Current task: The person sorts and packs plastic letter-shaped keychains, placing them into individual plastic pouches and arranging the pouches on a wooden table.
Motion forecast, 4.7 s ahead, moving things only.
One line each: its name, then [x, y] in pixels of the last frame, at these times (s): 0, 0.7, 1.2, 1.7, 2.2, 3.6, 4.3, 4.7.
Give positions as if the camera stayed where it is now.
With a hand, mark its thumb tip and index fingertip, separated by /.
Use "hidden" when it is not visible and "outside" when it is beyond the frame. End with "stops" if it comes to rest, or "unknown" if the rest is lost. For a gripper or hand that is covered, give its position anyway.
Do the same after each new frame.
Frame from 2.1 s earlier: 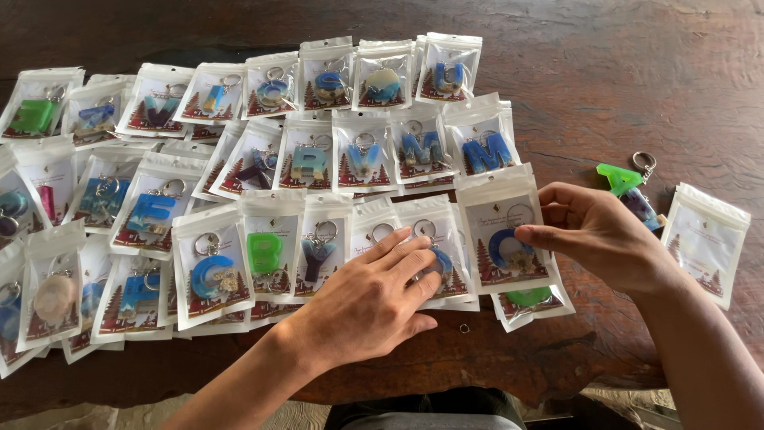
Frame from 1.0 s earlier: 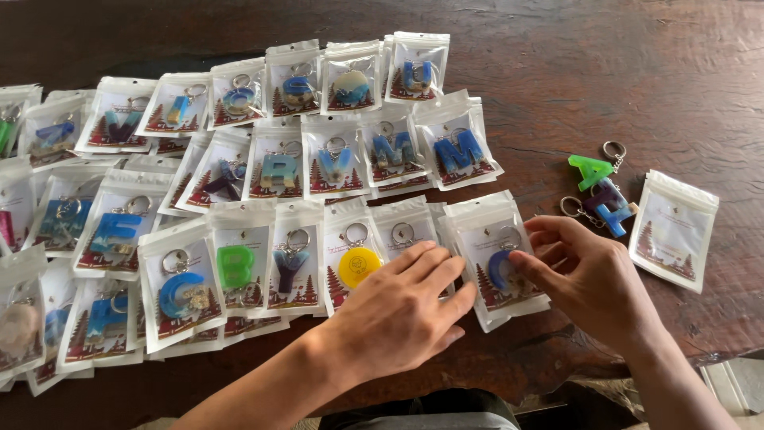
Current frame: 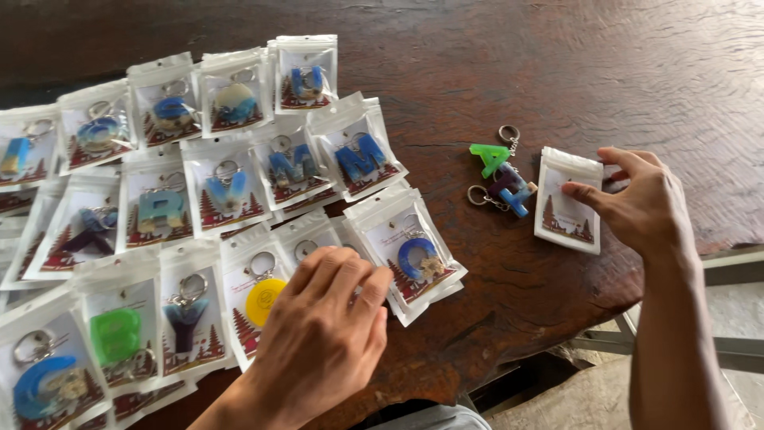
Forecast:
white printed zip pouch: [569, 199] [657, 143] [361, 311] [366, 277] [343, 208] [273, 221] [273, 233] [287, 235]
left hand: [385, 306]/[387, 272] [368, 286]/[368, 266] [312, 259]/[353, 259] [339, 276]/[349, 267] [340, 282]/[338, 267] [329, 271]/[344, 247] [350, 276]/[354, 242] [361, 339]/[308, 317]
right hand: [564, 191]/[600, 152] [682, 146]/[716, 141] [370, 271]/[357, 224] [370, 257]/[362, 202] [330, 288]/[362, 241] [340, 268]/[339, 246] [360, 234]/[357, 223] [365, 225]/[358, 225]

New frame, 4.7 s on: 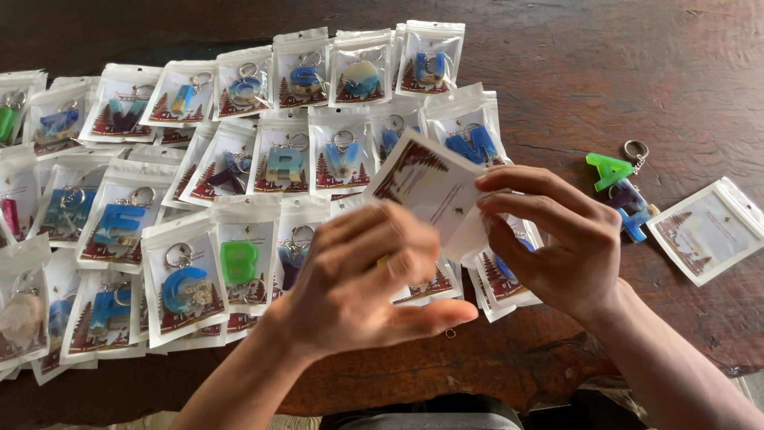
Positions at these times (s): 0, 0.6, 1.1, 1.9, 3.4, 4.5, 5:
white printed zip pouch: [432, 197] [439, 245] [454, 250] [440, 238] [429, 237] [438, 242] [447, 250]
dark purple T keychain: [624, 196] [624, 196] [624, 196] [626, 195] [490, 216] [473, 232] [461, 253]
left hand: [473, 312]/[424, 280] [467, 308]/[450, 186] [484, 308]/[463, 203] [475, 289]/[442, 201] [470, 281]/[432, 199] [473, 288]/[441, 203] [482, 305]/[456, 213]
right hand: [483, 208]/[480, 206] [475, 248]/[475, 206] [469, 243]/[460, 234] [613, 196]/[639, 178] [507, 217]/[490, 211] [500, 237]/[474, 210] [494, 252]/[478, 231]

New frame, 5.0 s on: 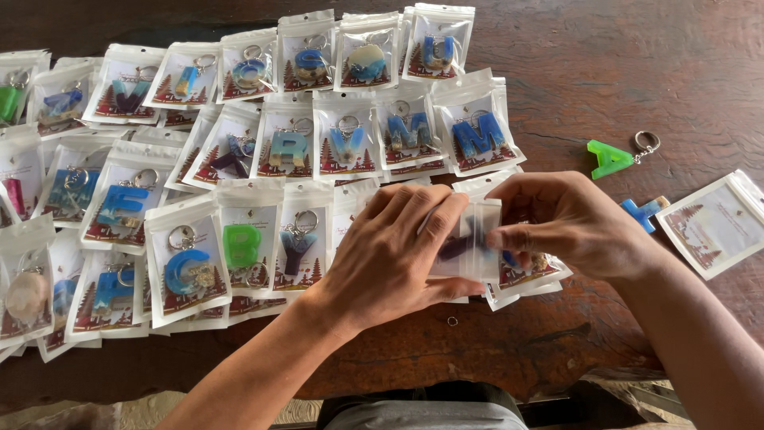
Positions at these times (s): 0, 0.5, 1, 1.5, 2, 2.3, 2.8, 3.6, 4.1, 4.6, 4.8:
white printed zip pouch: [451, 239] [462, 236] [468, 242] [468, 243] [468, 244] [448, 220] [447, 225] [447, 226] [453, 228] [461, 228] [467, 232]
dark purple T keychain: [466, 242] [470, 240] [473, 247] [473, 247] [482, 238] [472, 210] [460, 234] [446, 234] stops
left hand: [486, 295]/[462, 201] [503, 286]/[473, 197] [497, 293]/[477, 199] [489, 293]/[476, 202] [491, 295]/[477, 202] [483, 270]/[452, 181] [485, 276]/[454, 187] [488, 281]/[457, 187] [493, 281]/[457, 184] [501, 281]/[468, 188] [503, 284]/[475, 194]
right hand: [500, 242]/[484, 220] [494, 250]/[482, 249] [495, 257]/[497, 254] [498, 257]/[478, 244] [486, 252]/[500, 240] [494, 225]/[497, 219] [494, 237]/[481, 223] [482, 236]/[470, 229] [474, 228]/[470, 225] [478, 241]/[509, 212] [475, 244]/[496, 170]

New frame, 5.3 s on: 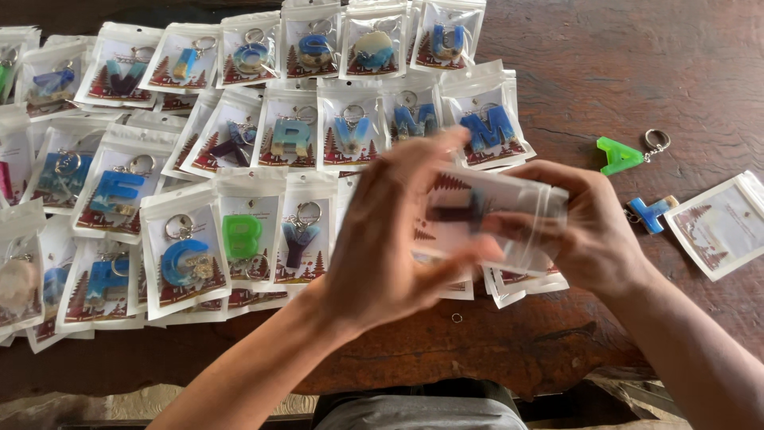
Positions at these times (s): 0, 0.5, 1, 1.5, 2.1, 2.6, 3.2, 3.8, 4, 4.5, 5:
white printed zip pouch: [487, 219] [484, 208] [484, 211] [492, 207] [484, 206] [472, 180] [481, 285] [481, 269] [489, 280] [486, 267] [489, 278]
dark purple T keychain: [460, 213] [462, 205] [463, 211] [469, 204] [458, 203] [444, 184] [468, 301] [469, 289] [480, 303] [483, 291] [481, 300]
left hand: [495, 260]/[458, 148] [434, 196]/[454, 171] [442, 224]/[444, 152] [442, 215]/[458, 172] [438, 203]/[448, 181] [420, 184]/[428, 162] [468, 250]/[470, 253] [458, 225]/[437, 252] [475, 241]/[444, 266] [456, 220]/[431, 248] [473, 241]/[468, 252]
right hand: [494, 229]/[489, 200] [497, 218]/[495, 186] [502, 230]/[504, 195] [514, 212]/[497, 197] [514, 218]/[504, 194] [559, 171]/[521, 178] [511, 241]/[497, 249] [494, 235]/[488, 238] [494, 246]/[500, 256] [504, 234]/[494, 241] [493, 238]/[495, 248]

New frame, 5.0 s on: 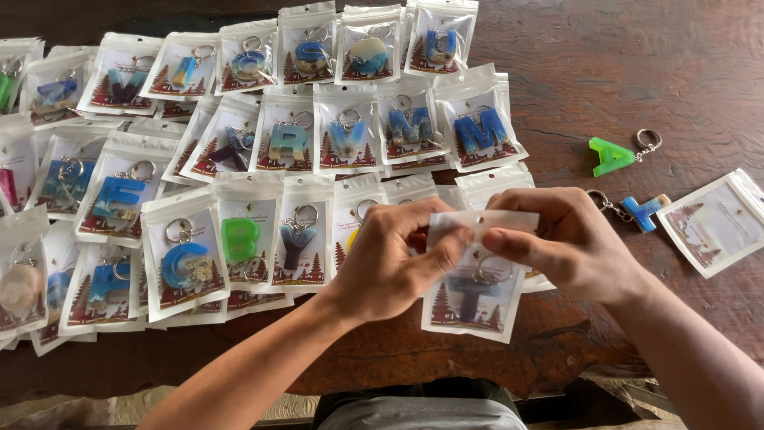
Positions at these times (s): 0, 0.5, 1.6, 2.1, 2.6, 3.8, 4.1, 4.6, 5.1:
white printed zip pouch: [477, 275] [478, 270] [458, 252] [562, 46] [518, 29] [499, 40] stops
dark purple T keychain: [470, 296] [471, 294] [457, 274] [555, 60] [516, 40] [497, 48] stops
green A keychain: [611, 155] [611, 155] [611, 155] [611, 155] [611, 155] [636, 151] [641, 140] [576, 235] [448, 216]
left hand: [467, 241]/[462, 252] [459, 233]/[446, 248] [441, 210]/[440, 215] [420, 185]/[417, 163] [432, 203]/[439, 192] [458, 236]/[464, 230] [459, 235]/[466, 228] [464, 227]/[475, 208] [428, 218]/[429, 199]
right hand: [487, 238]/[490, 248] [489, 227]/[493, 238] [484, 236]/[464, 221] [593, 45]/[592, 45] [541, 18]/[543, 21] [632, 171]/[622, 144] [640, 158]/[642, 142] [581, 236]/[564, 250] [593, 178]/[597, 161]

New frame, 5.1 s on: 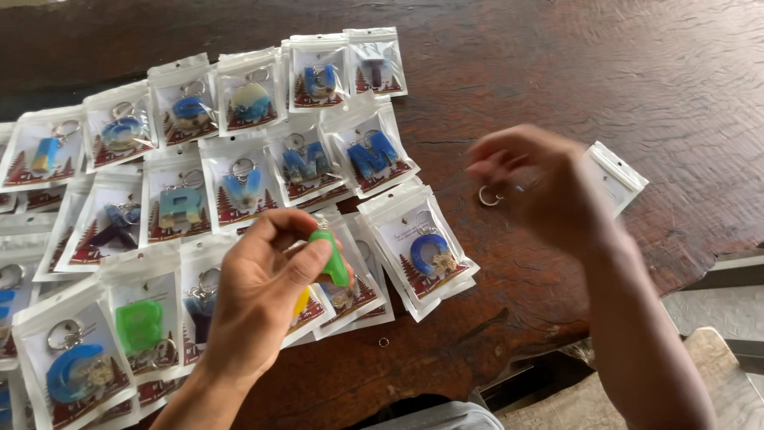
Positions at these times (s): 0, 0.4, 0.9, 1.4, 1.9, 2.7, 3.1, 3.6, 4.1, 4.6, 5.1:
white printed zip pouch: [614, 179] [600, 193] [619, 174] [613, 124] [356, 282] [325, 312] [334, 283] [315, 316] [306, 241] [290, 248] [301, 243]
green A keychain: [330, 257] [334, 254] [333, 253] [333, 253] [312, 232] [335, 220] [385, 186] [399, 310] [380, 287] [352, 319] [362, 281]
left hand: [326, 255]/[325, 236] [326, 250]/[330, 220] [323, 247]/[323, 218] [325, 246]/[329, 227] [302, 231]/[328, 196] [344, 255]/[331, 209] [336, 249]/[335, 228] [338, 261]/[347, 232] [344, 256]/[312, 236] [376, 278]/[355, 263] [319, 253]/[329, 249]
right hand: [475, 179]/[475, 163] [600, 181]/[630, 155] [651, 155]/[675, 140] [667, 95]/[690, 93] [381, 202]/[372, 208] [360, 246]/[345, 231] [416, 178]/[438, 172] [390, 236]/[438, 248] [397, 210]/[398, 224] [368, 266]/[370, 267] [399, 233]/[380, 222]

